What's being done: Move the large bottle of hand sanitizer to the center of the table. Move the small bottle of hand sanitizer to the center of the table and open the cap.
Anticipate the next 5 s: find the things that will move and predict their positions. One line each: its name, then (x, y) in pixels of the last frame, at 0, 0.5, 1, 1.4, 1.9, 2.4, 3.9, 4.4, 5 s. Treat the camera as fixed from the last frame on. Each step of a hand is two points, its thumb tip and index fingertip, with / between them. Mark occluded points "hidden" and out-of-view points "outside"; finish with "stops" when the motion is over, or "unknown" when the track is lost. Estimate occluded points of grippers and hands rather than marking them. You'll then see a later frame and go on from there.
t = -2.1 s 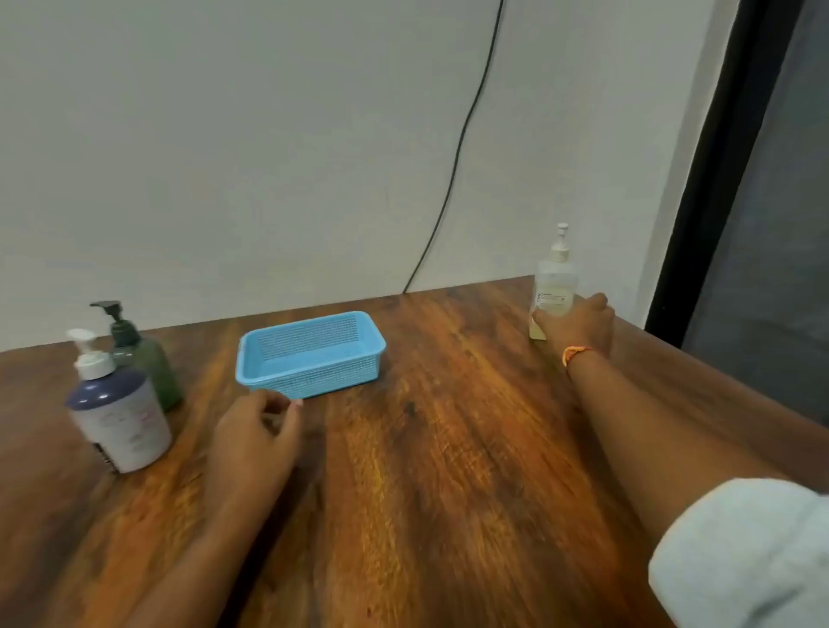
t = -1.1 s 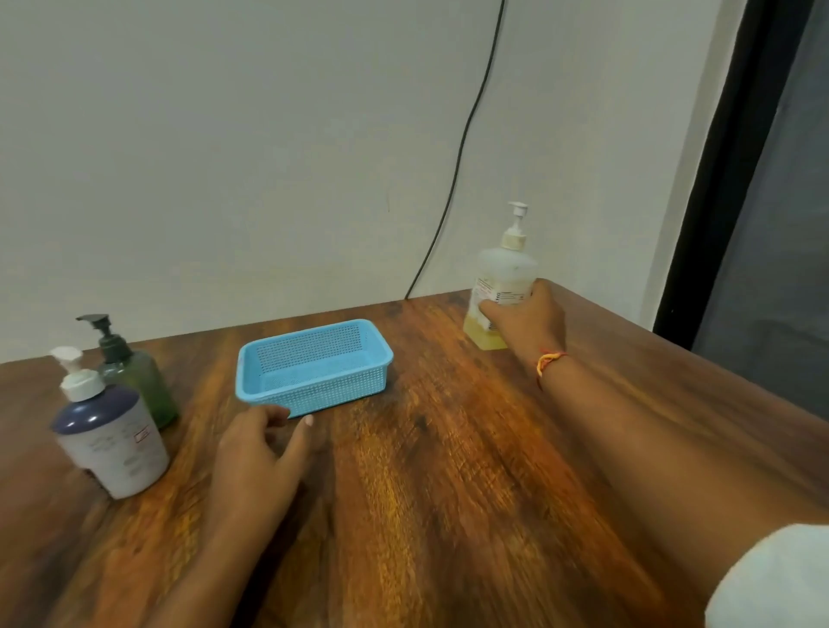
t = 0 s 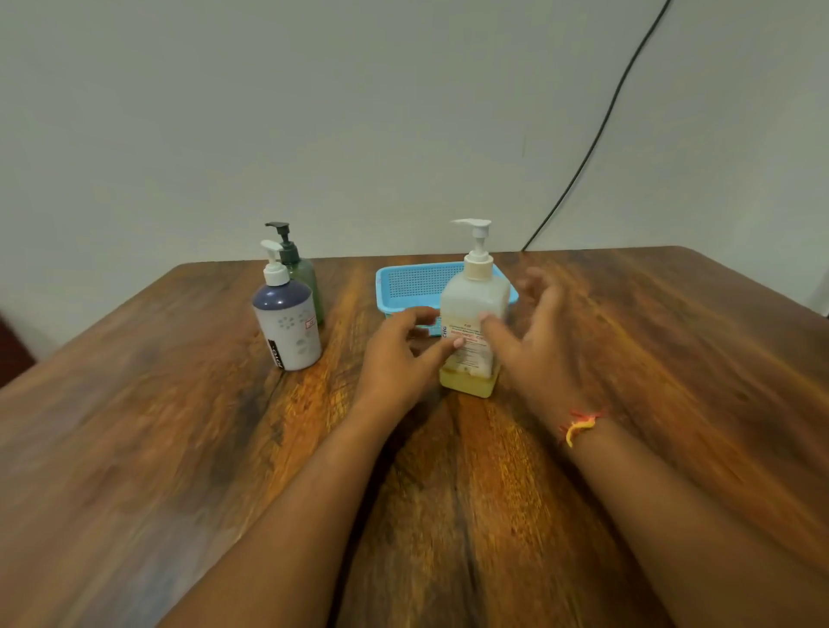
small purple and white bottle: (288, 325) (285, 316) (351, 340) (386, 347) (383, 353) (384, 358) (378, 353) stops
small white pump head: (275, 264) (277, 264) (346, 273) (380, 282) (372, 284) (372, 287) (266, 238) (302, 324) (337, 357)
left hand: (450, 329)/(427, 304) (315, 310)/(245, 301) (367, 334)/(340, 285) (408, 342)/(381, 294) (379, 300)/(388, 296) (390, 300)/(382, 294) (255, 232)/(248, 225) (307, 313)/(304, 313) (327, 336)/(324, 338)
right hand: (484, 313)/(522, 276) (374, 358)/(378, 332) (373, 373)/(398, 314) (372, 376)/(396, 317) (373, 371)/(394, 322) (373, 373)/(396, 321) (374, 372)/(394, 320) (372, 374)/(392, 322) (401, 337)/(408, 308)

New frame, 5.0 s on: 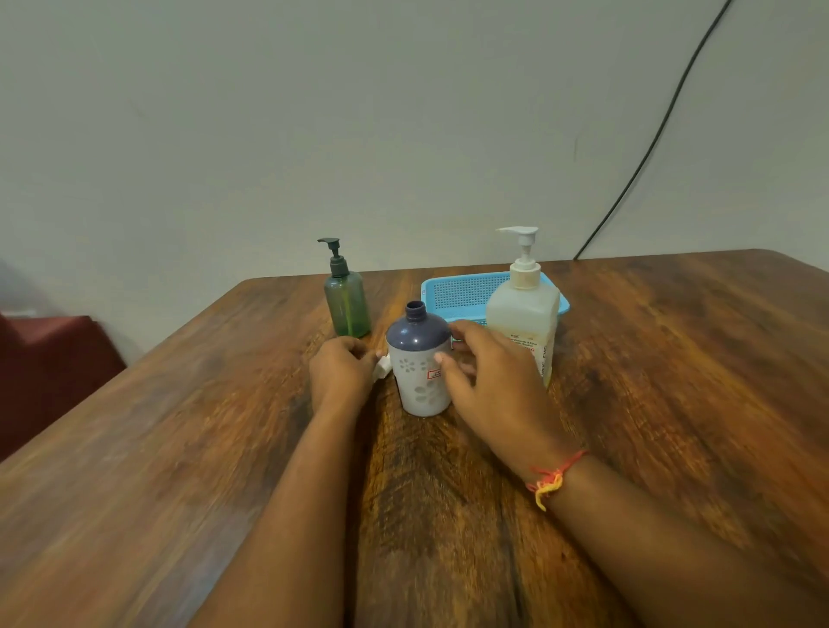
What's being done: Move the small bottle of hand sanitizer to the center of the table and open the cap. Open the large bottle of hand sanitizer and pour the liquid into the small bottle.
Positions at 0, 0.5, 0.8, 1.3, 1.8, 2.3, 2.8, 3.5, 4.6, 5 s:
large translucent sanitizer bottle: (523, 328) (520, 343) (533, 341) (541, 344) (534, 347) (538, 346) (541, 346) (540, 344) (532, 344) (525, 345)
small white pump head: (381, 368) (366, 383) stops
large white pump head with cream collar: (525, 259) (525, 259) (522, 259) (531, 259) (530, 259) (549, 256) (549, 256) (539, 219) (360, 276) (359, 347)
left hand: (371, 347)/(369, 349) (482, 278)/(483, 266) (523, 279)/(507, 252) (539, 274)/(519, 257) (551, 270)/(521, 267) (569, 262)/(544, 259) (557, 274)/(532, 262) (521, 222)/(507, 215) (370, 272)/(362, 264) (363, 350)/(358, 338)
right hand: (442, 349)/(449, 319) (511, 302)/(543, 275) (507, 323)/(535, 274) (511, 326)/(536, 278) (505, 330)/(544, 279) (503, 325)/(546, 280) (505, 326)/(546, 281) (506, 325)/(547, 285) (500, 333)/(548, 277) (496, 344)/(546, 280)

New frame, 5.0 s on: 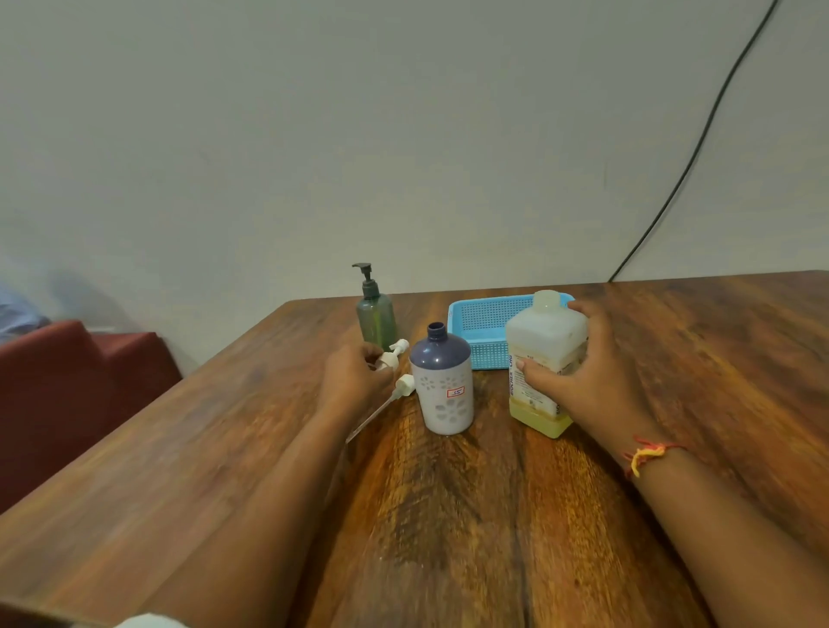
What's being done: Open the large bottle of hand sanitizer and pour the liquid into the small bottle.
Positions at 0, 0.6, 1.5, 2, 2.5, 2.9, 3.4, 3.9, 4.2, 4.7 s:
large translucent sanitizer bottle: (544, 366) (525, 366) (537, 337) (547, 331) (559, 326) (563, 321) (564, 318) stops
small purple and white bottle: (443, 381) (443, 381) (454, 384) (458, 386) (460, 388) stops
large white pump head with cream collar: (385, 364) (357, 407) stops
left hand: (391, 368)/(386, 356) (395, 341)/(391, 335) (481, 387)/(457, 326) (485, 388)/(463, 327) stops
right hand: (516, 365)/(566, 303) (500, 367)/(541, 307) (520, 363)/(539, 291) (532, 359)/(536, 288) (545, 351)/(536, 282) (550, 352)/(532, 280) (550, 351)/(530, 278) (554, 345)/(528, 277) stops

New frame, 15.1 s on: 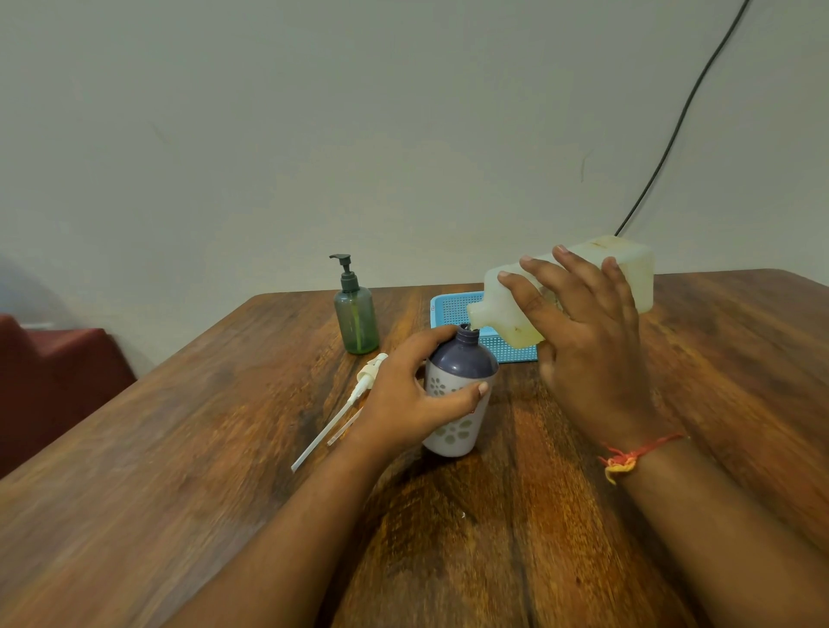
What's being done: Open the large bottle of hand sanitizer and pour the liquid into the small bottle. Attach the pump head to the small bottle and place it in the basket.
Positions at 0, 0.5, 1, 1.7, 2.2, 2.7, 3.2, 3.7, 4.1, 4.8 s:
large translucent sanitizer bottle: (563, 291) (532, 323) (530, 357) (533, 363) (538, 350) stops
small white pump head: (345, 427) (345, 427) (345, 427) (345, 427) (345, 427) (380, 388) (325, 290) (358, 251) (448, 281) (442, 298)
left hand: (481, 383)/(457, 327) (475, 382)/(452, 326) (477, 382)/(448, 325) (395, 314)/(407, 316) (353, 358)/(355, 354) (382, 399)/(371, 396) (344, 297)/(360, 300) (383, 268)/(394, 272) (444, 317)/(454, 312) (447, 322)/(435, 309)
right hand: (553, 326)/(516, 266) (507, 349)/(536, 279) (503, 347)/(551, 298) (510, 331)/(566, 287) (443, 380)/(471, 318) (438, 404)/(461, 334) (434, 404)/(455, 335) (435, 404)/(453, 338) (434, 402)/(459, 334) (435, 401)/(463, 332)

